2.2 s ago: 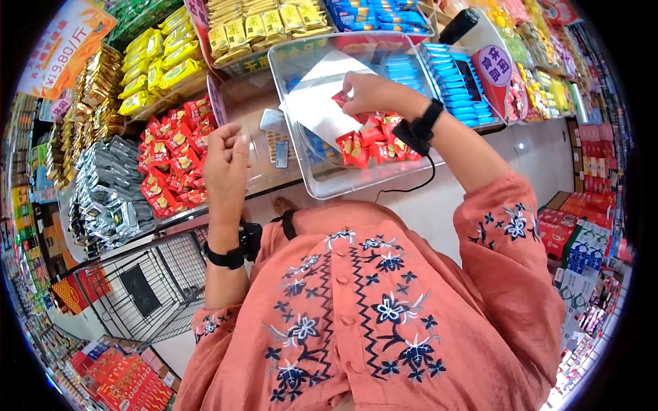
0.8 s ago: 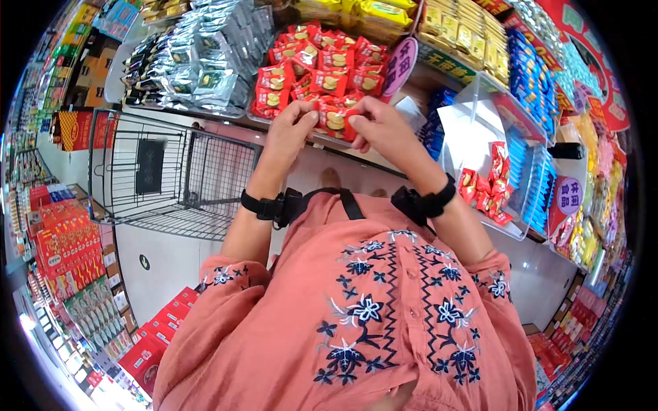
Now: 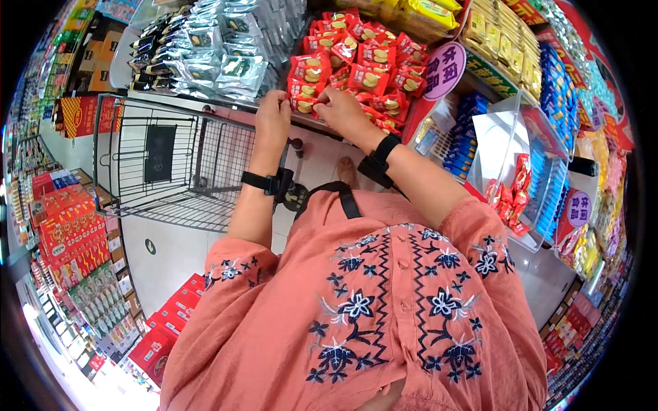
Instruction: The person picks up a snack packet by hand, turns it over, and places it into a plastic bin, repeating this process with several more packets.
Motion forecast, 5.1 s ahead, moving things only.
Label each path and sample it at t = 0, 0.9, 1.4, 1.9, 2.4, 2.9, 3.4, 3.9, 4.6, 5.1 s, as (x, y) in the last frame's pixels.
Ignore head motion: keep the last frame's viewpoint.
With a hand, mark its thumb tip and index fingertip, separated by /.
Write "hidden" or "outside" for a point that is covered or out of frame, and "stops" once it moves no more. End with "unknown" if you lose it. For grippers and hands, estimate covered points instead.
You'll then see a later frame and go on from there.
red snack packet: hidden hidden hidden hidden (548, 181) (527, 167) (554, 190) (547, 181) (475, 119) (339, 70)
left hand: (287, 101)/(283, 96) (299, 109)/(286, 90) (302, 106)/(298, 92) (312, 110)/(309, 86) (481, 120)/(478, 101) (506, 151)/(504, 133) (515, 156)/(510, 145) (542, 167)/(532, 161) (456, 97)/(456, 104) (346, 78)/(328, 71)
right hand: (318, 107)/(320, 104) (320, 109)/(324, 105) (319, 114)/(325, 110) (382, 111)/(380, 106) (558, 161)/(554, 156) (532, 174)/(530, 168) (561, 185)/(560, 183) (562, 179)/(553, 176) (493, 126)/(488, 126) (429, 114)/(422, 116)

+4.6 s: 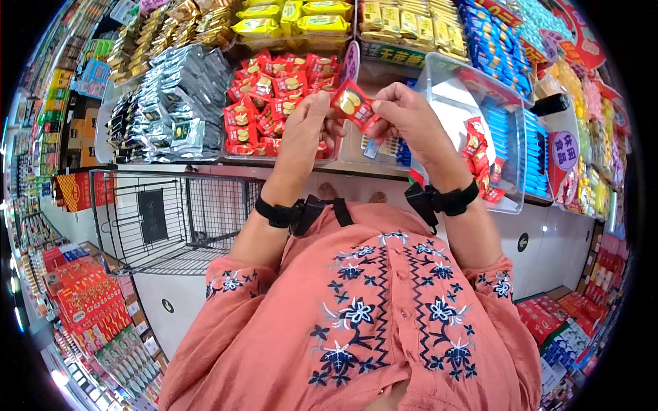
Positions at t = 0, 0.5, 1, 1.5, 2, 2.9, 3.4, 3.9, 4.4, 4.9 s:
red snack packet: (354, 105) (252, 110) (258, 106) (263, 98) hidden hidden hidden (266, 106) stops
red snack packet: (474, 127) (474, 127) (474, 127) (474, 127) (474, 127) (474, 130) (493, 114) (401, 124) (318, 149) (311, 127)
left hand: (325, 94)/(337, 100) (258, 116)/(245, 115) (257, 110)/(248, 106) (264, 101)/(256, 94) (279, 89)/(270, 85) (401, 111)/(398, 110) (416, 117)/(417, 117) (380, 111)/(384, 115) (297, 145)/(301, 149) (293, 126)/(293, 127)
right hand: (376, 102)/(377, 105) (322, 119)/(324, 123) (322, 118)/(323, 123) (327, 121)/(327, 125) (415, 108)/(405, 112) (484, 139)/(483, 140) (514, 122)/(509, 124) (427, 131)/(424, 133) (338, 149)/(338, 151) (338, 134)/(339, 131)

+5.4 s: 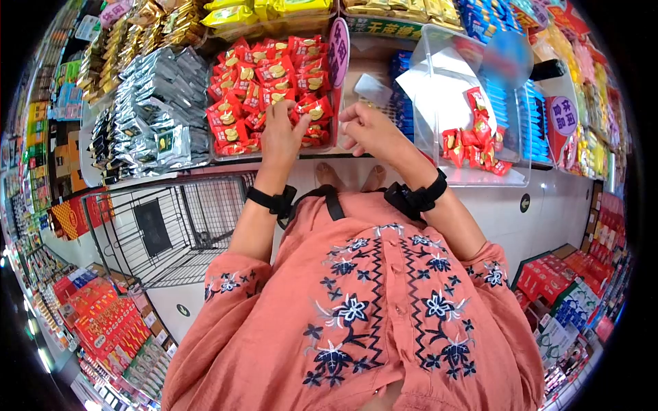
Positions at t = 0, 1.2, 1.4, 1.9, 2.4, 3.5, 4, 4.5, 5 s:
red snack packet: (476, 101) (476, 101) (476, 112) (483, 87) (468, 107) (308, 127) (309, 123) (305, 136) (308, 135)
left hand: (307, 116)/(292, 105) (374, 92)/(356, 83) (384, 99)/(369, 91) (401, 97)/(391, 91) (441, 84)/(437, 84) (295, 125)/(293, 125) (294, 120)/(288, 120) (287, 135)/(286, 135) (297, 142)/(292, 136)
right hand: (344, 126)/(341, 122) (479, 95)/(481, 94) (475, 98)/(481, 98) (492, 76)/(491, 82) (481, 84)/(482, 97) (324, 113)/(322, 114) (328, 117)/(324, 110) (328, 129)/(320, 119) (325, 140)/(324, 140)

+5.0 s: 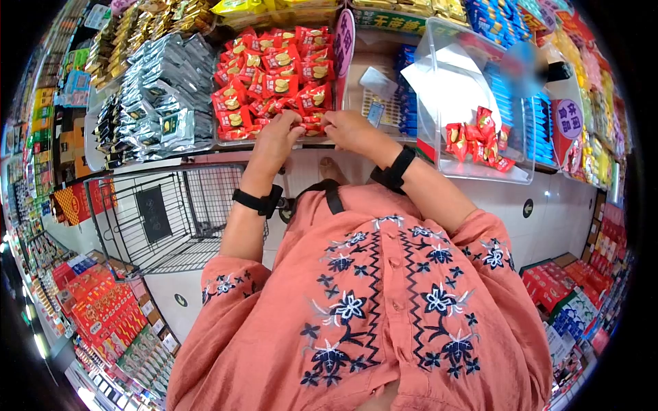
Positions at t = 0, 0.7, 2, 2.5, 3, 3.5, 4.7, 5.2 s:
red snack packet: (484, 119) (484, 119) (503, 106) (490, 123) (409, 98) (339, 116) (255, 93) hidden
left hand: (300, 128)/(295, 122) (315, 105)/(312, 102) (430, 94)/(426, 91) (476, 97)/(475, 88) (383, 78)/(381, 90) (315, 106)/(317, 105) (269, 107)/(259, 95) (291, 90)/(281, 85)
right hand: (328, 127)/(327, 128) (357, 115)/(342, 108) (509, 97)/(496, 95) (502, 104)/(476, 96) (442, 80)/(430, 94) (351, 100)/(353, 106) (330, 112)/(328, 112) (453, 93)/(440, 92)

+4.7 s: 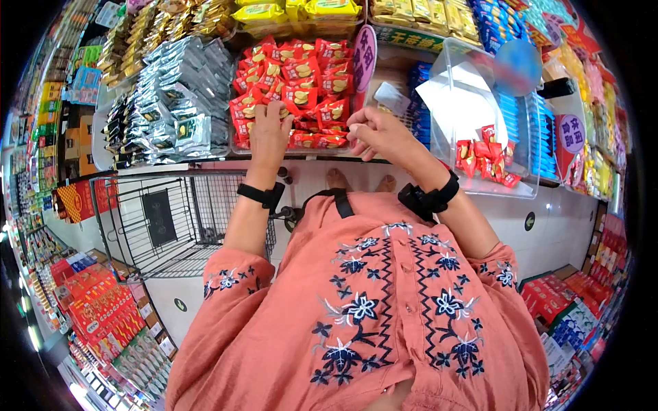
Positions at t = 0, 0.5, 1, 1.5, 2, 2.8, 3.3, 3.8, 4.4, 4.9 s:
red snack packet: (276, 103) hidden hidden hidden hidden hidden (292, 121) hidden hidden hidden
red snack packet: (483, 148) (491, 145) (497, 142) (497, 141) (524, 123) (481, 122) (380, 125) (272, 118) hidden hidden
left hand: (289, 118)/(280, 105) (313, 103)/(304, 97) (423, 102)/(414, 94) (447, 109)/(442, 102) (510, 126)/(500, 119) (456, 111)/(451, 112) (372, 126)/(366, 120) (272, 123)/(264, 114) (271, 120)/(263, 108) (403, 89)/(397, 78)
right hand: (353, 127)/(350, 127) (472, 116)/(460, 114) (507, 148)/(505, 142) (508, 153)/(506, 150) (538, 128)/(530, 127) (500, 114)/(489, 118) (425, 122)/(417, 125) (399, 120)/(392, 120) (419, 124)/(411, 125) (499, 128)/(494, 125)

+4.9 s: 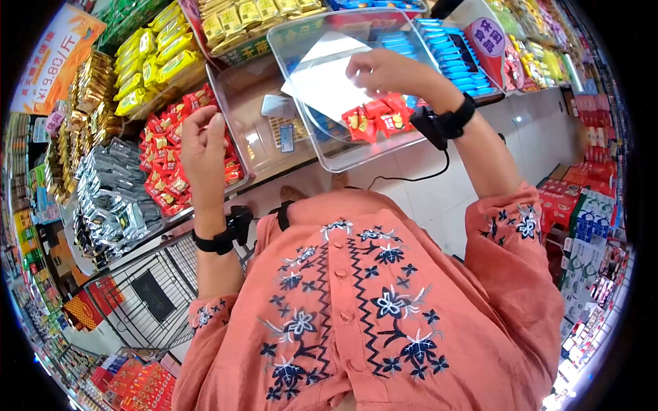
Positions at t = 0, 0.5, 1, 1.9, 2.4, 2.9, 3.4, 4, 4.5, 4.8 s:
red snack packet: (359, 123) (362, 130) (358, 114) (303, 110) (242, 131) (212, 188) (175, 192) (179, 187) stops
left hand: (219, 118)/(216, 110) (264, 109)/(261, 103) (271, 105)/(269, 99) (267, 95)/(279, 106) (200, 136)/(216, 143) (204, 193)/(204, 187) (178, 194)/(169, 190) (181, 193)/(171, 187) (181, 197)/(174, 188) (192, 201)/(189, 192)
right hand: (354, 82)/(352, 81) (373, 128)/(361, 133) (371, 111)/(381, 105) (329, 85)/(325, 83) (254, 128)/(259, 127) (222, 183)/(224, 178) (221, 180)/(224, 177) (223, 184)/(226, 180) (239, 180)/(242, 178) (240, 181)/(244, 180)

